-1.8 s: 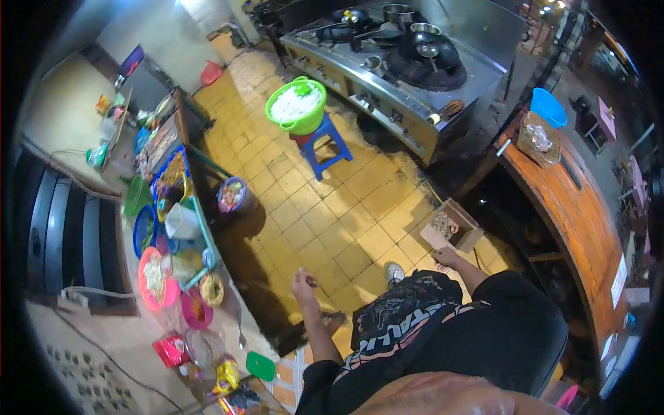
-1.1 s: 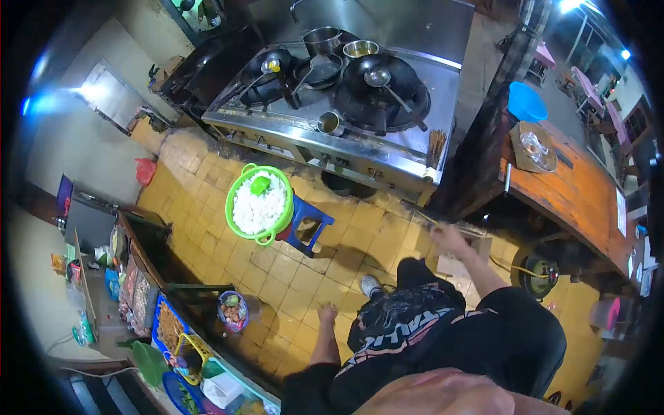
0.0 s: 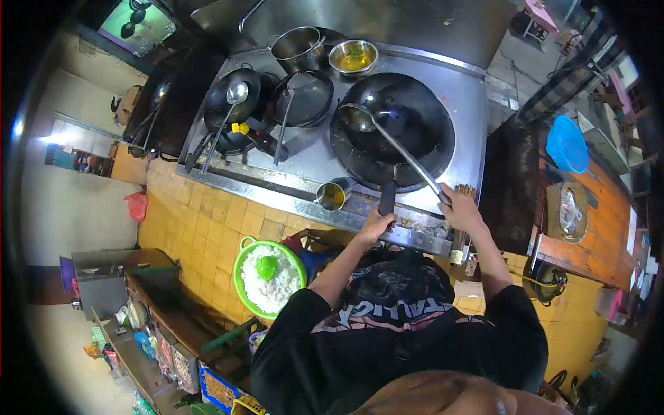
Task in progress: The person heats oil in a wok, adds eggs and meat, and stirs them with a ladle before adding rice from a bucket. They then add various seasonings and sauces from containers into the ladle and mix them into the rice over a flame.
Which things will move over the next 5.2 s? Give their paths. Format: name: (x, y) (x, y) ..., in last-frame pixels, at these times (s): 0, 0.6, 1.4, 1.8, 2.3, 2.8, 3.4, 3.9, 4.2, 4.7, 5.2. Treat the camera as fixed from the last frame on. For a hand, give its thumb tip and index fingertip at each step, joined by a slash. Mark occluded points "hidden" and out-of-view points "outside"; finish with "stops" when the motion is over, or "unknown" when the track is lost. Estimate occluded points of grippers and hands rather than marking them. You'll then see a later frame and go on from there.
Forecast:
large black wok: (392, 119) (391, 117) (391, 117) (391, 117) (391, 117) (393, 117) (395, 118) (399, 121) (382, 121) (369, 117) (371, 113)
long steel ladle with dark grip: (398, 149) (418, 128) (371, 147) (383, 141) (409, 136) (436, 152) (407, 160) stops
long gas lighter: (535, 249) (535, 249) (535, 249) (535, 249) (535, 249) (535, 249) (544, 237) (514, 200) (509, 188) (434, 113) (480, 131)
left hand: (395, 213)/(392, 212) (381, 249)/(384, 249) (368, 227)/(366, 230) (362, 236)/(363, 241) (378, 214)/(384, 225) (395, 201)/(394, 202) (403, 192)/(400, 197) (392, 205)/(387, 212) (383, 218)/(380, 223) stops
right hand: (443, 204)/(442, 181) (442, 189)/(445, 170) (433, 222)/(432, 206) (422, 203)/(425, 196) (434, 200)/(438, 184) (433, 204)/(432, 204) (543, 253)/(545, 247) (507, 224)/(508, 223) (509, 211)/(508, 210) (444, 120)/(443, 122) (399, 138)/(399, 139)

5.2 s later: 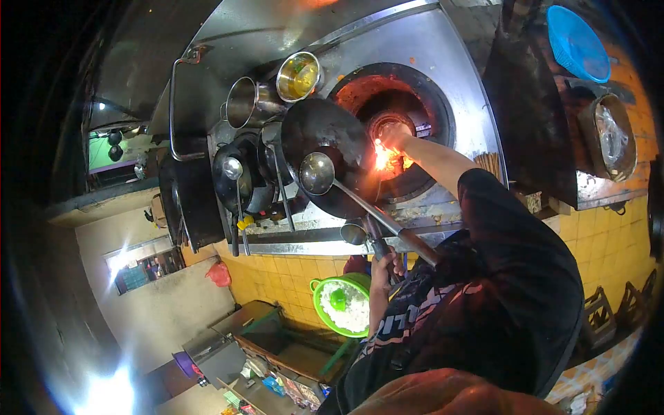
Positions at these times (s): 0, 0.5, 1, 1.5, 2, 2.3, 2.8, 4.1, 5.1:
large black wok: (328, 159) (344, 156) (365, 146) (363, 127) stops
long steel ladle with dark grip: (363, 204) (363, 204) (363, 204) (361, 190) (368, 191) (317, 236) (281, 133) (307, 166) (297, 157)
long gas lighter: (452, 106) (512, 106) (585, 157) (588, 178) stops
left hand: (392, 251)/(392, 251) (391, 260)/(391, 260) (380, 250)/(379, 254) (395, 216)/(396, 222) (394, 215)/(395, 216) (387, 227)/(389, 223) (375, 258)/(381, 256) (392, 282)/(392, 280) (410, 299)/(411, 298)
right hand: (385, 139)/(387, 137) (530, 131)/(531, 132) (581, 177)/(589, 172) (420, 196)/(421, 188) (439, 204)/(441, 182) (424, 241)/(425, 219) (319, 130)/(322, 126) (384, 179)/(385, 156) (358, 160)/(347, 145)

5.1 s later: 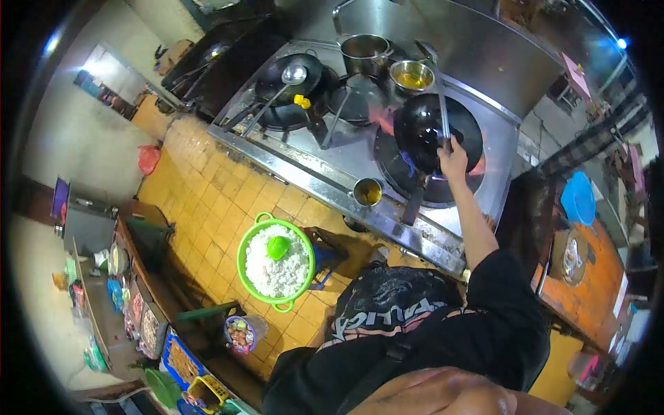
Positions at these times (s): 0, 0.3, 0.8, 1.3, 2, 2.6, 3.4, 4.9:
long steel ladle with dark grip: (442, 100) (458, 166) (444, 189) hidden hidden hidden hidden hidden
left hand: (342, 301)/(341, 302) (349, 313)/(348, 314) (280, 376)/(271, 372) unknown
right hand: (444, 144)/(450, 129) (444, 199)/(446, 200) (428, 212)/(446, 196) (286, 334)/(278, 317) outside outside outside (421, 171)/(426, 169)

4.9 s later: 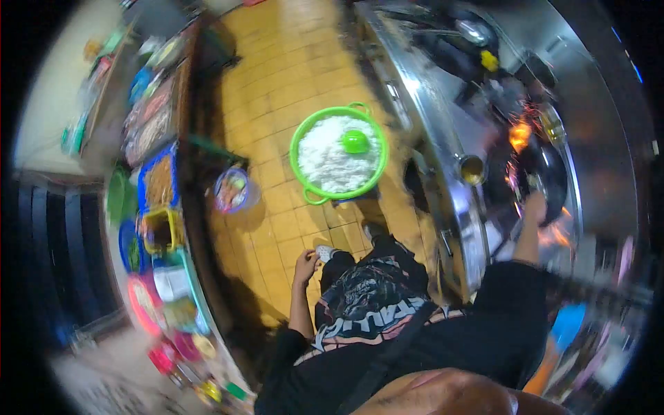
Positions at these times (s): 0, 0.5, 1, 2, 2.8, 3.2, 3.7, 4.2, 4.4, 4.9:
long steel ladle with dark grip: hidden hidden hidden hidden hidden hidden (539, 214) (539, 214) (540, 212) (552, 214)
steel mug of egg: (472, 170) (472, 170) (472, 170) (472, 170) (472, 170) (472, 170) (472, 170) (472, 170) (472, 170) (485, 166)
handful of pink meat pieces: hidden hidden hidden hidden (180, 75) (222, 67) (516, 199) (537, 181) stops
left hand: (317, 251)/(316, 248) (248, 299)/(257, 292) (205, 358)/(207, 348) (209, 250)/(215, 249) (223, 258)/(229, 257) (234, 263)/(240, 263) (247, 239)/(252, 242) (375, 181)/(375, 179) (429, 178)/(427, 171) (482, 179)/(487, 144)
right hand: (531, 191)/(533, 193) (247, 305)/(252, 309) (213, 308)/(213, 302) (174, 93)/(178, 90) (157, 78)/(160, 77) (187, 72)/(187, 68) (521, 204)/(517, 201) (553, 203)/(557, 206) (517, 229)/(516, 230) (526, 262)/(537, 255)

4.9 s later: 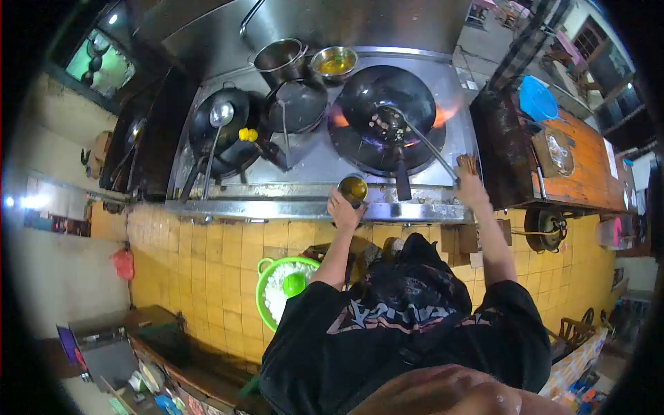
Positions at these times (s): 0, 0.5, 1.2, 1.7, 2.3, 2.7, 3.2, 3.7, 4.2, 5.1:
long steel ladle with dark grip: (422, 140) (424, 131) (446, 137) (458, 139) (429, 138) (423, 131) (440, 123) (424, 154) hidden hidden
steel mug of egg: (353, 190) (354, 189) (371, 97) (374, 40) (379, 87) (360, 170) (347, 190) stops
left hand: (364, 201)/(333, 185) (343, 186)/(339, 187) (372, 91)/(372, 85) (390, 61)/(390, 60) (376, 73)/(369, 68) (347, 164)/(342, 163) (335, 187)/(326, 189) (377, 305)/(364, 306) (431, 408)/(430, 406) (435, 405)/(436, 400)
right hand: (458, 185)/(455, 168) (440, 181)/(445, 161) (458, 189)/(462, 173) (460, 190)/(465, 177) (441, 174)/(442, 168) (439, 167)/(441, 163) (453, 160)/(452, 151) (435, 162)/(437, 159) (314, 412)/(301, 412) outside

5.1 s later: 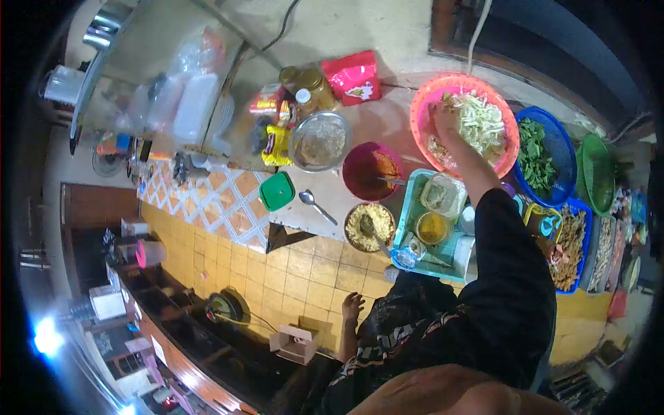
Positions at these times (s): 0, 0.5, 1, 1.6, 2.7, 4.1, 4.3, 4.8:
small green plastic bowl: (452, 407) (452, 407) (452, 407) (452, 407) (452, 407) (461, 408) (462, 406) outside
handful of shredded cabbage: (450, 105) (440, 119) (366, 282) (294, 394) outside stops
left hand: (357, 294)/(356, 290) (358, 322)/(359, 321) (378, 363)/(378, 360) (425, 372)/(426, 370) (449, 398)/(458, 395) (464, 413)/(470, 410) (467, 410)/(470, 405) outside
right hand: (434, 118)/(437, 101) (423, 130)/(426, 130) (361, 183)/(363, 173) (298, 407)/(297, 407) outside outside outside outside

